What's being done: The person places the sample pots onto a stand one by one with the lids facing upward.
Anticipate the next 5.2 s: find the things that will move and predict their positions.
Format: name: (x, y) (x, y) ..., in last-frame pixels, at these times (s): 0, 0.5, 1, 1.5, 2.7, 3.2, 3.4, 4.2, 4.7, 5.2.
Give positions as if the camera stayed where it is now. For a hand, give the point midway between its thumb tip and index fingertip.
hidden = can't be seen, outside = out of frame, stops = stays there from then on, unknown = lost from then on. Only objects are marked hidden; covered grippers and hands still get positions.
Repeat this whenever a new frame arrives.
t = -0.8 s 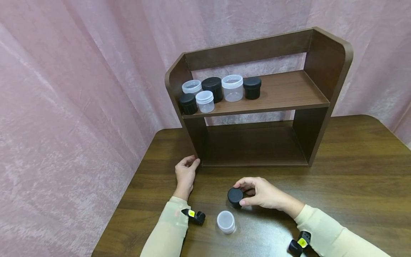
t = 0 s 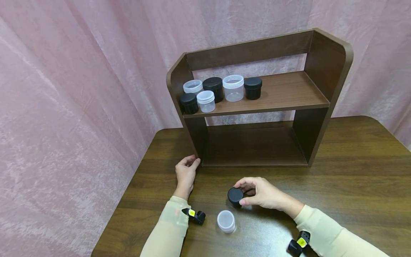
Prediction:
small black sample pot: (235, 197) (236, 196) (236, 196) (228, 204) (213, 207) (213, 201) (214, 199) (229, 182) (231, 183) (231, 176)
right hand: (234, 194) (235, 192) (235, 189) (230, 198) (210, 203) (210, 198) (210, 198) (227, 178) (227, 183) (228, 176)

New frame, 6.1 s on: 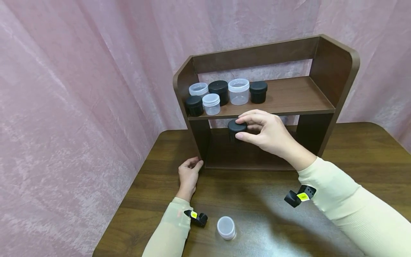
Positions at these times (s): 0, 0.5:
small black sample pot: (237, 131) (234, 108)
right hand: (235, 130) (232, 107)

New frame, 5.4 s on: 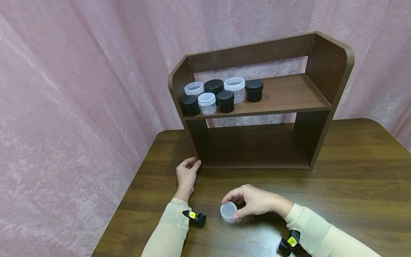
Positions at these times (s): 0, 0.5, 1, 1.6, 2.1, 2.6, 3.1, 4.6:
small translucent sample pot: (229, 212) (232, 203) (235, 198) (237, 189) (242, 180) (243, 178) (242, 179) (243, 163)
right hand: (225, 210) (229, 201) (231, 196) (234, 187) (238, 178) (241, 176) (240, 178) (243, 160)

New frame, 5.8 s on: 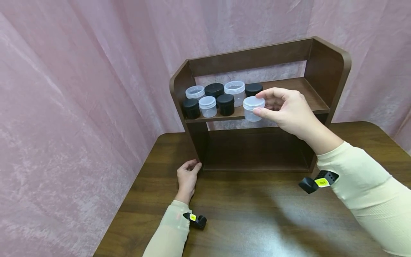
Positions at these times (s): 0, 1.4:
small translucent sample pot: (254, 109) (246, 102)
right hand: (252, 105) (245, 100)

